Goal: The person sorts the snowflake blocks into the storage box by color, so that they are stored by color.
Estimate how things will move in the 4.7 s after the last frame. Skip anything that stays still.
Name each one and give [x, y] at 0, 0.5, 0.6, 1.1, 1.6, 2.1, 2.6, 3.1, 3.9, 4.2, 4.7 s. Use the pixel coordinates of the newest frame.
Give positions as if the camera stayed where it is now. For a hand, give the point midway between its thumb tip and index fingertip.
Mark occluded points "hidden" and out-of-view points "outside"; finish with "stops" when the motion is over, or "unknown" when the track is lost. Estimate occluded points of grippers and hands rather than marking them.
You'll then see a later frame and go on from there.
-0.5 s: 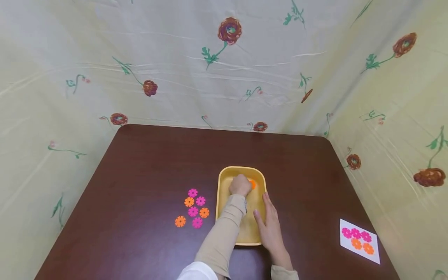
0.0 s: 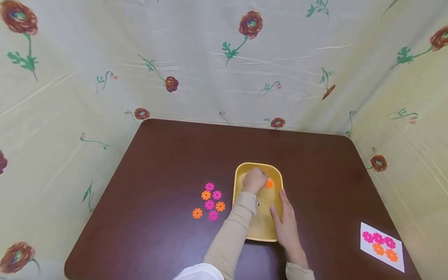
orange snowflake block: [206, 195] [206, 195] [206, 195] [206, 195] [206, 195] [207, 195] [204, 193] [203, 190] [223, 168] [235, 166] [257, 165]
left hand: [259, 178] [234, 163] [225, 163] [196, 189] [199, 193] [198, 193] [195, 192] [196, 186] [214, 164] [226, 162] [246, 161]

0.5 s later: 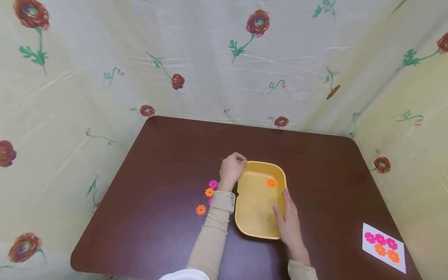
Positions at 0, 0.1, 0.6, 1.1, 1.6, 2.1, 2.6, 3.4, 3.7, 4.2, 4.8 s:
orange snowflake block: [209, 192] [209, 192] [209, 192] [209, 192] [211, 192] [208, 190] [207, 188] [228, 166] [240, 164] [261, 163] [263, 173]
left hand: [239, 161] [230, 161] [200, 186] [203, 190] [202, 190] [200, 189] [200, 183] [219, 162] [230, 160] [251, 159] [254, 171]

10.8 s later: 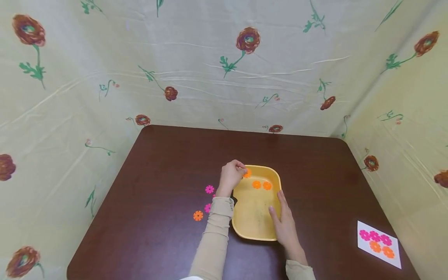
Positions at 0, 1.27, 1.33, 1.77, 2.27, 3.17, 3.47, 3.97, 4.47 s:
orange snowflake block: [247, 173] [268, 190] [267, 191] [269, 196] stops
left hand: [239, 169] [259, 186] [259, 187] [261, 192] [261, 191] [256, 176] [244, 175] [219, 185] [200, 198]

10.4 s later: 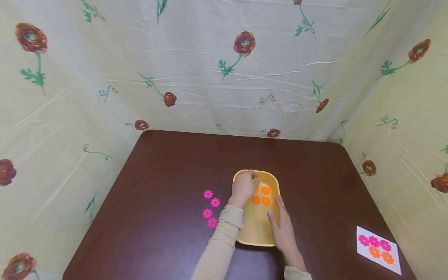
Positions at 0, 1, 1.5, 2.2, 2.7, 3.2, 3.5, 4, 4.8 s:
pink snowflake block: [208, 194] [208, 194] [208, 194] [209, 193] [217, 180] [238, 177] [254, 182] [272, 209] [281, 223]
left hand: [251, 179] [209, 186] [202, 193] [201, 191] [209, 178] [229, 174] [244, 180] [260, 204] [271, 218]

